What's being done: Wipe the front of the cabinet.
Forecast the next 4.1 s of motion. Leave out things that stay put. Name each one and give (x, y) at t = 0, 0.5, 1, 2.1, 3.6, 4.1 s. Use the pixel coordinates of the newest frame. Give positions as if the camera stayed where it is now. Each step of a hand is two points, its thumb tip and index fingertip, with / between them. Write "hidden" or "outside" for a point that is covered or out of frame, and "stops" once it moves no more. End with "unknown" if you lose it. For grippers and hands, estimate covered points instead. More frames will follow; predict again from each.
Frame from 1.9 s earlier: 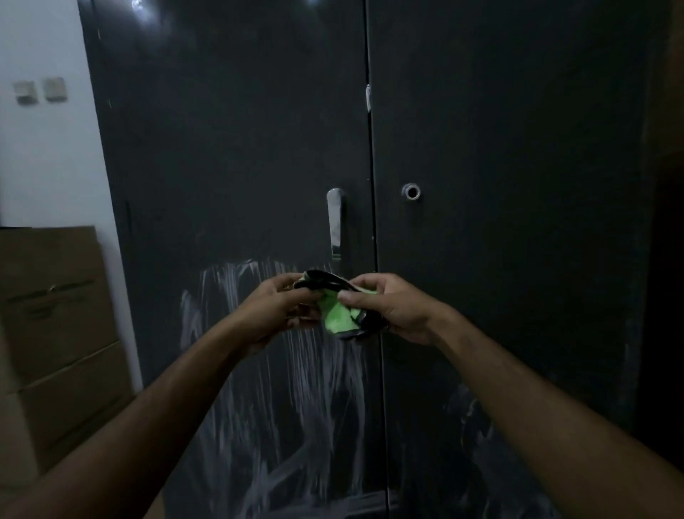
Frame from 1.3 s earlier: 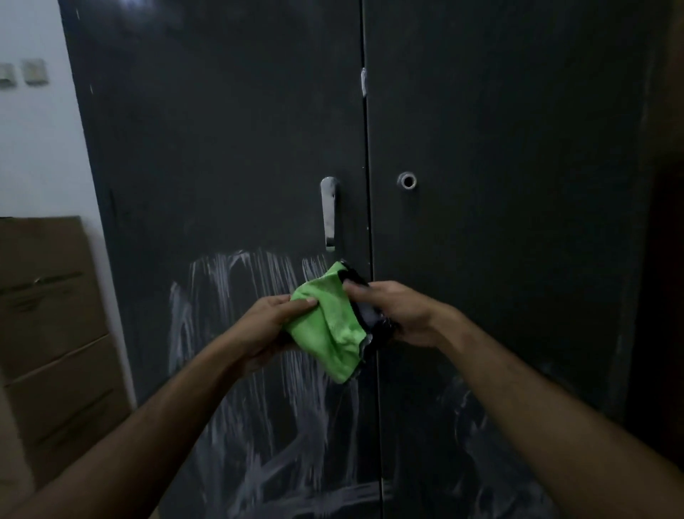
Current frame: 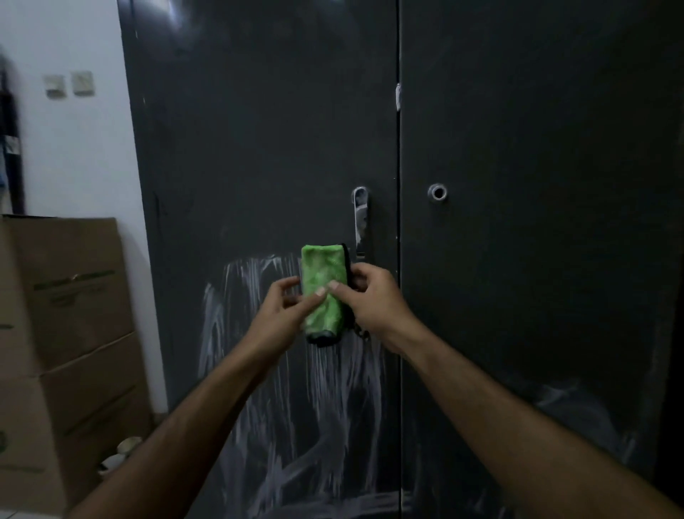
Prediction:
green microfiber cloth: (324, 282) (246, 278) (273, 246) (262, 297) (312, 242) (348, 257)
left hand: (322, 289)/(311, 278) (232, 281)/(234, 279) (263, 256)/(258, 240) (253, 298)/(253, 281) (300, 244)/(295, 228) (336, 254)/(332, 238)
right hand: (330, 284)/(331, 277) (331, 205)/(347, 172) (323, 214)/(339, 178) (319, 212)/(340, 181) (329, 215)/(336, 187) (345, 226)/(346, 190)

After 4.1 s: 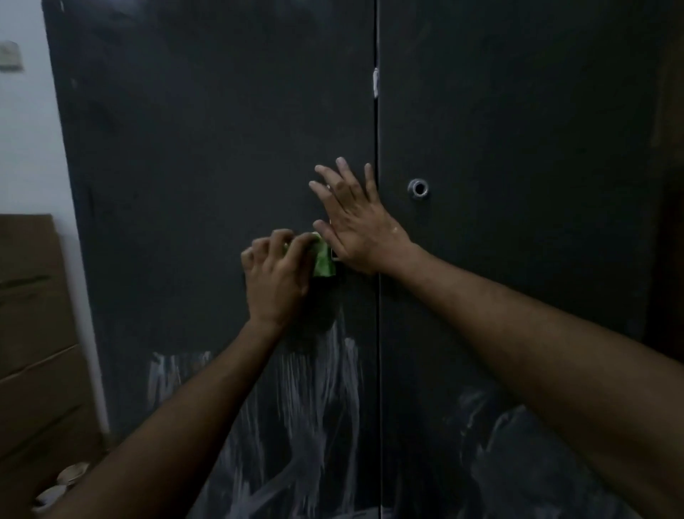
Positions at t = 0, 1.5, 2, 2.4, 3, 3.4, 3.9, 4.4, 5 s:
green microfiber cloth: (322, 258) (202, 377) (214, 406) (227, 355) (277, 393) (311, 386) (352, 393) (319, 384) (306, 377)
left hand: (308, 256)/(305, 238) (186, 388)/(177, 373) (200, 411)/(192, 397) (213, 361)/(208, 342) (266, 392)/(263, 375) (294, 382)/(294, 365) (343, 384)/(338, 371) (268, 344)/(275, 333) (157, 332)/(160, 295)
right hand: (319, 224)/(319, 184) (323, 232)/(326, 185) (322, 238)/(324, 190) (318, 288)/(307, 262) (358, 311)/(344, 287) (361, 312)/(345, 290) (368, 324)/(358, 309) (296, 415)/(318, 376) (274, 419)/(250, 392)

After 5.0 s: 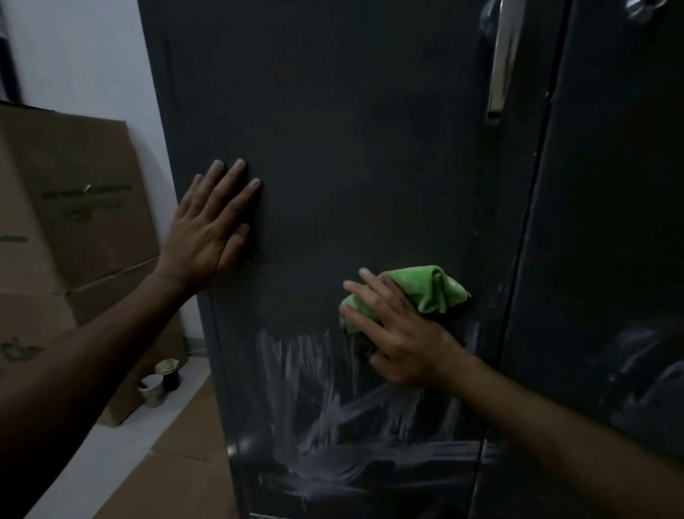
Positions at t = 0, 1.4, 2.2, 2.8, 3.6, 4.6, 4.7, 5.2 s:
green microfiber cloth: (415, 289) (265, 327) (290, 317) (462, 284) (482, 323) outside (614, 293) (643, 372)
left hand: (248, 221)/(250, 178) (232, 295)/(235, 248) (244, 298)/(242, 264) (315, 311)/(317, 274) (363, 322)/(366, 282) (543, 328)/(577, 283) (542, 329)/(577, 284) (544, 328)/(571, 280)
right hand: (375, 332)/(349, 299) (286, 330)/(267, 309) (310, 326)/(290, 301) (472, 300)/(480, 275) (500, 337)/(501, 302) outside (619, 329)/(632, 307) (676, 394)/(683, 359)

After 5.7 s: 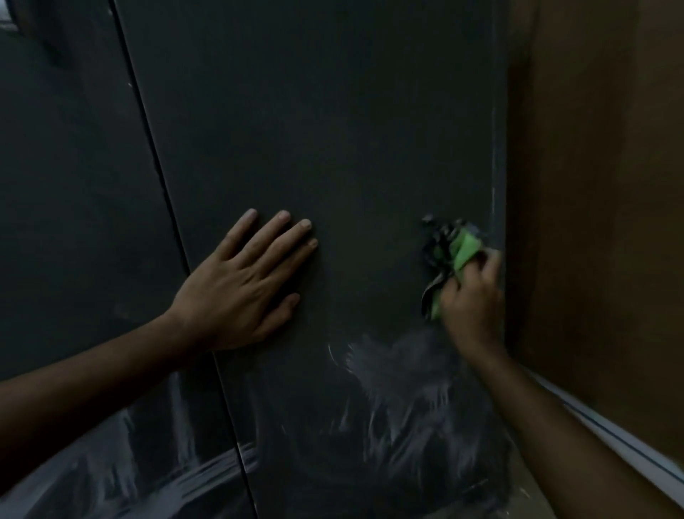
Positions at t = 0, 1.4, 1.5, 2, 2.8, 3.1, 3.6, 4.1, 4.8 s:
green microfiber cloth: (452, 255) (428, 318) (433, 316) (446, 328) (420, 350) (436, 349) (457, 302) (429, 238) (474, 217)
left hand: (294, 287)/(305, 230) (445, 334)/(402, 302) (446, 320)/(419, 305) (404, 321)/(378, 276) (407, 330)/(409, 334) (417, 346)/(412, 348) (421, 288)/(445, 305) (340, 241)/(343, 207) (300, 222)/(321, 190)
right hand: (455, 280)/(460, 265) (427, 291)/(431, 292) (442, 290)/(433, 295) (472, 288)/(450, 286) (437, 367)/(442, 301) (447, 314)/(441, 298) (444, 302)/(461, 274) (423, 244)/(439, 232) (476, 214)/(493, 213)

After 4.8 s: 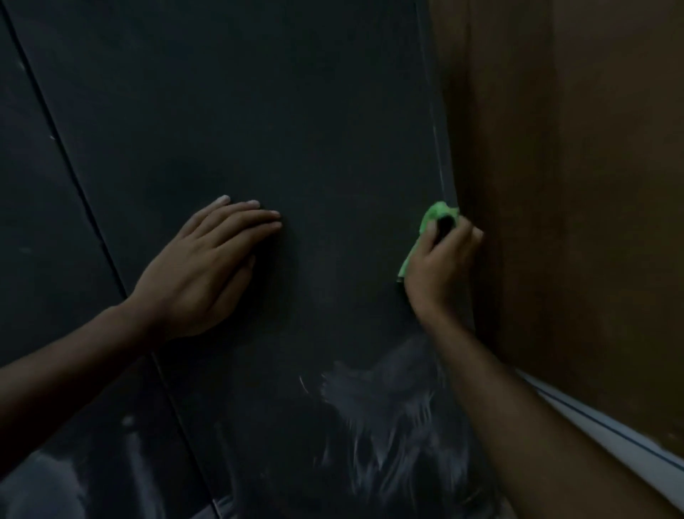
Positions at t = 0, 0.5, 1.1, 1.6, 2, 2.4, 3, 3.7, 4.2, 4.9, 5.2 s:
green microfiber cloth: (431, 229) (367, 278) (442, 188) (451, 227) (466, 266) (454, 250) (468, 355) (403, 384) (438, 343) (388, 369) (329, 419)
left hand: (253, 257)/(273, 221) (193, 272)/(213, 228) (319, 279)/(329, 249) (332, 301)/(342, 260) (335, 296)/(342, 257) (333, 294)/(341, 254) (327, 334)/(339, 291) (325, 334)/(339, 291) (297, 350)/(318, 307) (254, 378)/(252, 327) (254, 378)/(250, 328)
right hand: (432, 227)/(449, 223) (364, 290)/(374, 262) (445, 210)/(446, 171) (455, 250)/(457, 214) (463, 283)/(470, 251) (458, 269)/(462, 235) (470, 372)/(469, 339) (425, 404)/(408, 373) (437, 362)/(437, 332) (391, 392)/(386, 361) (352, 442)/(322, 412)

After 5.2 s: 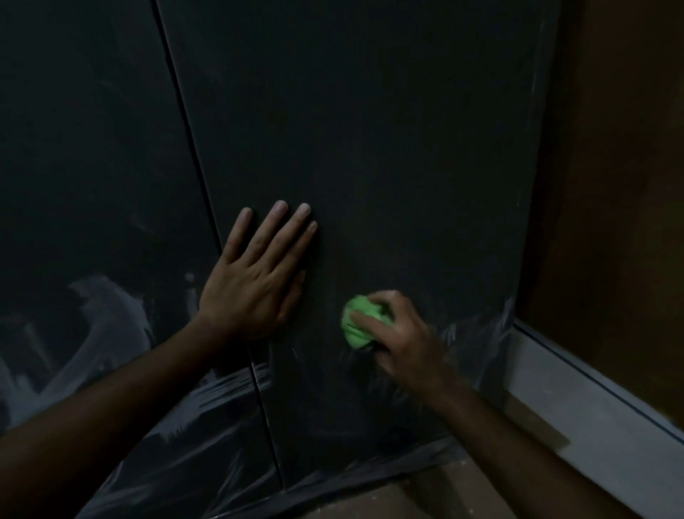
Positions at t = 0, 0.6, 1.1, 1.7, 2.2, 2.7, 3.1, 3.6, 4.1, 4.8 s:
green microfiber cloth: (362, 321) (445, 279) (464, 309) (502, 326) (500, 289) (442, 292) (465, 281) (483, 348) (492, 368) (475, 382)
left hand: (300, 267)/(305, 218) (326, 278)/(328, 226) (363, 305)/(382, 260) stops
right hand: (380, 345)/(357, 314) (441, 307)/(446, 273) (465, 338)/(463, 300) (496, 338)/(506, 311) (491, 305)/(510, 281) (431, 304)/(455, 277) (452, 291)/(482, 277) (505, 337)/(525, 347) (492, 369)/(518, 358) (469, 399)/(484, 366)

